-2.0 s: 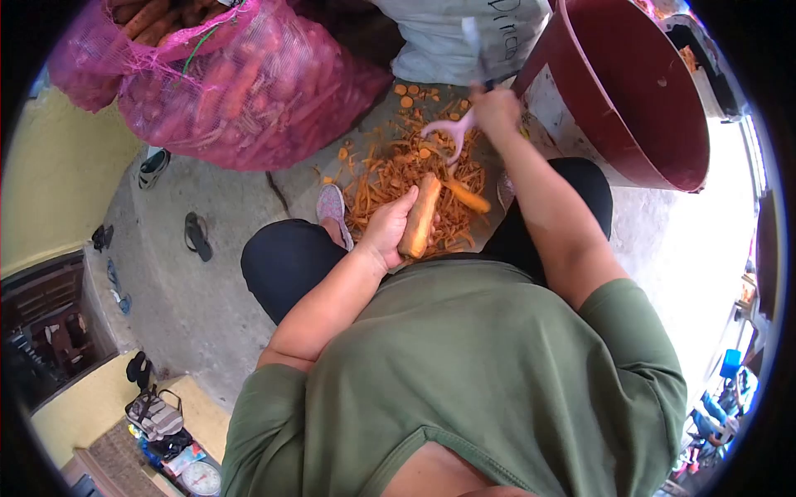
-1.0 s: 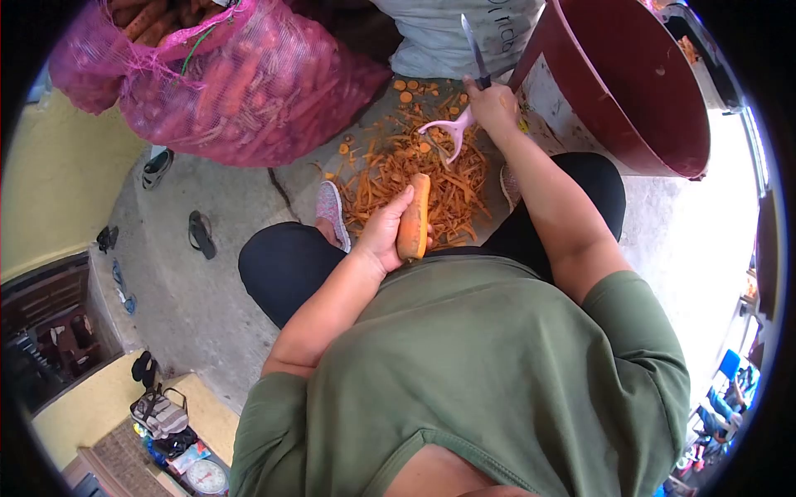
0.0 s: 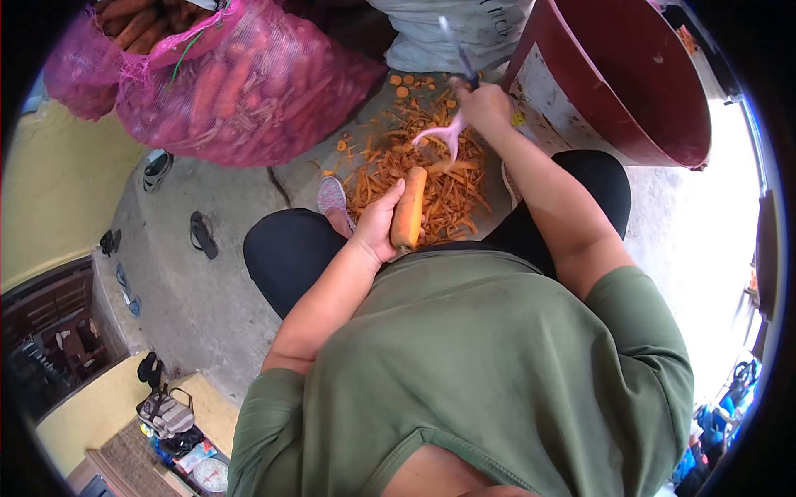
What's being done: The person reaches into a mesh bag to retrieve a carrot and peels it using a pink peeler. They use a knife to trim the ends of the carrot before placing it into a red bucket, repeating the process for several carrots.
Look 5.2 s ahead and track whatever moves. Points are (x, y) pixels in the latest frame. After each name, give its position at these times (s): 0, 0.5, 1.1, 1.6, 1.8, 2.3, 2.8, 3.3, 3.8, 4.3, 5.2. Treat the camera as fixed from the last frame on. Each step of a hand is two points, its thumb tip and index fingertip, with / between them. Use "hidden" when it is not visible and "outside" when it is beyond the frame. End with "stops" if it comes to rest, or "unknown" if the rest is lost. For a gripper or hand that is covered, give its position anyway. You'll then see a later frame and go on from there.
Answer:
long carrot: (409, 207) (409, 205) (407, 211) (413, 208) (408, 205) (407, 203) (409, 206) (415, 205) (415, 210) (416, 208) (504, 185)
pink peeler: (449, 133) (452, 132) (430, 182) (442, 153) (453, 131) (445, 139) (431, 172) (427, 196) (430, 179) (452, 132) (470, 136)
black-handled knife: (463, 60) (471, 63) (417, 93) (447, 79) (475, 64) (463, 75) (433, 91) (403, 109) (414, 95) (469, 63) (491, 81)
left hand: (397, 183)/(420, 192) (397, 180)/(419, 189) (398, 175)/(420, 185) (403, 180)/(426, 192) (399, 179)/(424, 189) (398, 179)/(420, 184) (399, 177)/(419, 187) (403, 175)/(427, 183) (405, 178)/(424, 188) (407, 184)/(427, 195) (392, 177)/(398, 182)
right hand: (444, 85)/(466, 105) (454, 83)/(474, 106) (412, 123)/(435, 137) (439, 100)/(458, 116) (452, 86)/(470, 107) (447, 85)/(461, 105) (421, 111)/(440, 126) (410, 129)/(430, 138) (414, 119)/(436, 132) (454, 79)/(471, 100) (477, 98)/(492, 116)

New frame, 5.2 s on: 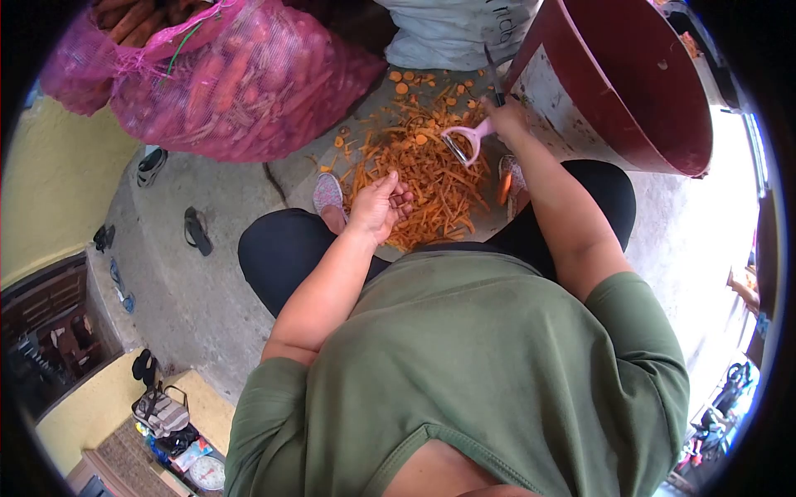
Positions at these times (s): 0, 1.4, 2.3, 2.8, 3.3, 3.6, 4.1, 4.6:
long carrot: (505, 186) (467, 182) (405, 180) (414, 201) (405, 183) (418, 194) (410, 186) (418, 188)
pink peeler: (473, 135) (476, 205) (441, 169) (442, 140) (433, 168) (452, 120) (431, 176) (432, 179)
black-handled knife: (495, 81) (461, 160) (445, 92) (475, 67) (440, 89) (485, 61) (433, 88) (421, 82)
left hand: (394, 177)/(400, 182) (367, 146)/(376, 148) (394, 162)/(418, 171) (403, 179)/(420, 185) (390, 163)/(415, 172) (407, 172)/(427, 188) (406, 168)/(426, 178) (412, 168)/(428, 179)
right hand: (481, 98)/(495, 116) (458, 182)/(470, 178) (421, 107)/(438, 120) (445, 80)/(460, 101) (407, 119)/(441, 130) (442, 77)/(475, 95) (404, 118)/(445, 129) (404, 122)/(441, 130)

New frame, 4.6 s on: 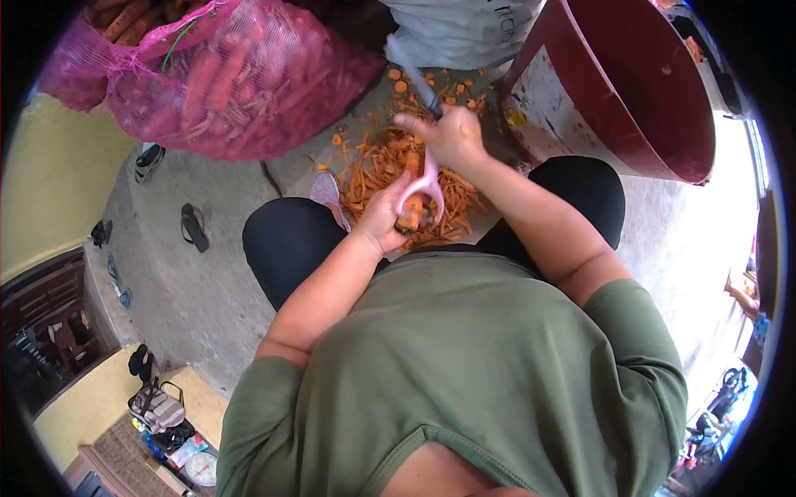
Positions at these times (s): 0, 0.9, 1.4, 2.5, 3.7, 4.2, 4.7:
long carrot: (412, 193) (417, 201) (405, 189) (432, 243) (396, 173) (398, 181) (402, 172)
pink peeler: (428, 181) (458, 123) (435, 163) (464, 179) (490, 215) (485, 226) (474, 206)
black-handled knife: (418, 82) (492, 51) (450, 87) (445, 118) (436, 146) (416, 171) (431, 147)
left hand: (407, 170)/(423, 181) (407, 180)/(427, 188) (397, 170)/(417, 174) (441, 203)/(455, 229) (406, 190)/(398, 181) (403, 197)/(393, 183) (416, 187)/(397, 169)
right hand: (400, 123)/(438, 132) (452, 75)/(480, 103) (420, 97)/(448, 124) (433, 134)/(454, 159) (425, 172)/(453, 178) (430, 197)/(452, 193) (423, 176)/(446, 189)

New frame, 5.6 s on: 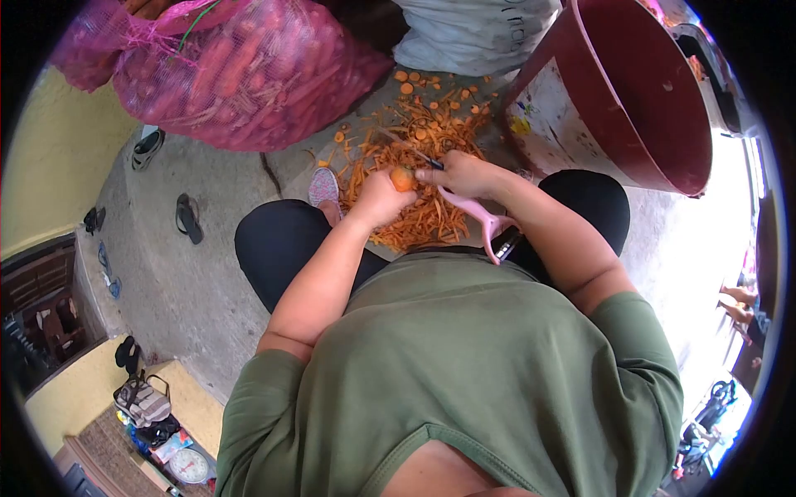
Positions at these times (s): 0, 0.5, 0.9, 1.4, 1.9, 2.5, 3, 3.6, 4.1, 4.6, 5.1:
long carrot: (402, 180) (398, 177) (398, 189) (388, 185) (382, 179) (382, 157) (636, 45) hidden hidden hidden hidden
short thick carrot: hidden hidden hidden hidden hidden hidden hidden hidden (386, 197) (380, 151) (426, 180)
pink peeler: (486, 220) (484, 232) (479, 224) (476, 191) (475, 220) (461, 205) (462, 189) (441, 169) (447, 146) (456, 138) (450, 146)
black-handled knife: (420, 154) (412, 179) (418, 179) (451, 108) (411, 144) (426, 125) (458, 111) (452, 83) (448, 84) (455, 74) (481, 79)
left hand: (418, 197)/(409, 185) (413, 191)/(403, 183) (416, 199)/(408, 199) (385, 151)/(398, 159) (372, 147)/(391, 150) (353, 137)/(361, 140) (421, 13)/(444, 13) (370, 216)/(363, 218) (383, 206)/(374, 201) (381, 145)/(382, 147) (411, 141)/(433, 157)
right hand: (417, 177)/(450, 186) (429, 195)/(447, 197) (438, 197)/(451, 194) (436, 129)/(449, 154) (406, 169)/(435, 189) (415, 148)/(431, 172) (440, 126)/(454, 149) (432, 101)/(441, 127) (436, 99)/(441, 119) (441, 93)/(446, 108) (460, 91)/(469, 111)

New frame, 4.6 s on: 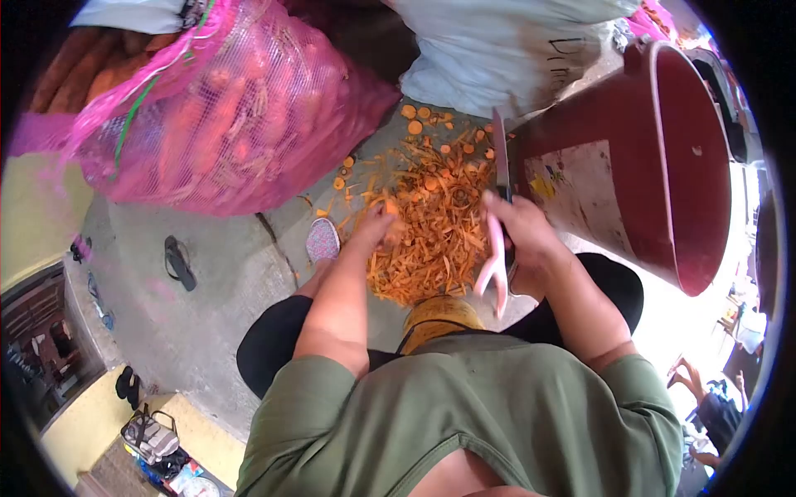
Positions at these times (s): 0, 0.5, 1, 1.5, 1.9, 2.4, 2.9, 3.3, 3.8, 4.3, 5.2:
short thick carrot: (392, 221) (457, 306) (467, 340) (442, 339) (436, 331) (440, 321) (439, 332) (443, 325) stops
pink peeler: (496, 261) (485, 260) (525, 239) (488, 277) (475, 283) (477, 255) (456, 303) (462, 304) (472, 275) (491, 232) (468, 290)
black-handled knife: (501, 171) (533, 184) (595, 186) (542, 205) (517, 212) (515, 188) (493, 224) (498, 224) (508, 201) (543, 166) (503, 212)
left hand: (393, 214)/(391, 211) (447, 269)/(467, 279) (461, 315)/(477, 321) (428, 315)/(455, 317) (427, 301)/(451, 309) (435, 302)/(448, 300) (434, 305)/(449, 306) (436, 296)/(453, 300) (443, 305)/(460, 310) (443, 310)/(459, 314) (443, 302)/(461, 301)
right hand: (483, 197)/(487, 217) (508, 203)/(510, 215) (555, 199)/(552, 214) (508, 227)/(515, 235) (489, 230)/(494, 243) (486, 209)/(489, 231) (463, 245)/(481, 256) (472, 248)/(483, 262) (491, 221)/(500, 226) (518, 187)/(518, 194) (484, 232)/(490, 237)

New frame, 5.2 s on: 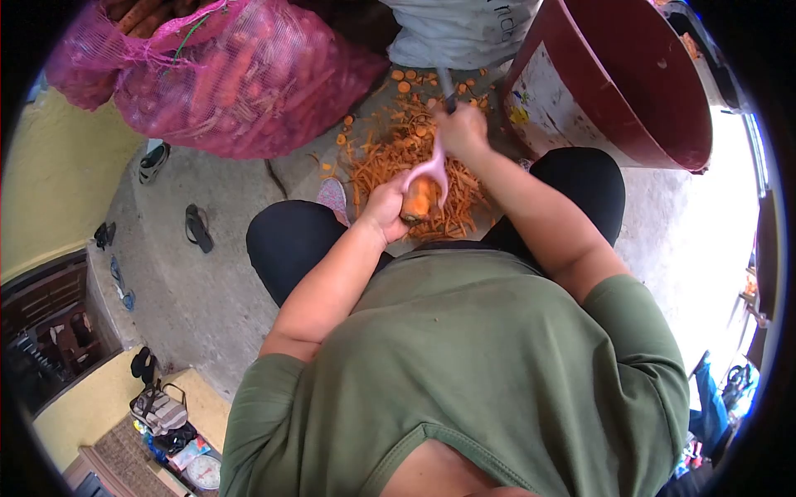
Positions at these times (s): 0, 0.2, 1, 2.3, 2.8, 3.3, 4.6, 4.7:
pink peeler: (434, 165) (446, 141) (448, 144) (451, 138) (438, 162) (446, 152) (448, 145) (459, 132)
black-handled knife: (448, 91) (475, 80) (473, 80) (478, 76) (456, 92) (463, 82) (474, 80) (493, 67)
right hand: (432, 104)/(446, 119) (453, 87)/(465, 106) (453, 89)/(468, 108) (458, 93)/(470, 109) (435, 106)/(451, 118) (447, 102)/(459, 118) (455, 93)/(469, 110) (462, 89)/(473, 105)

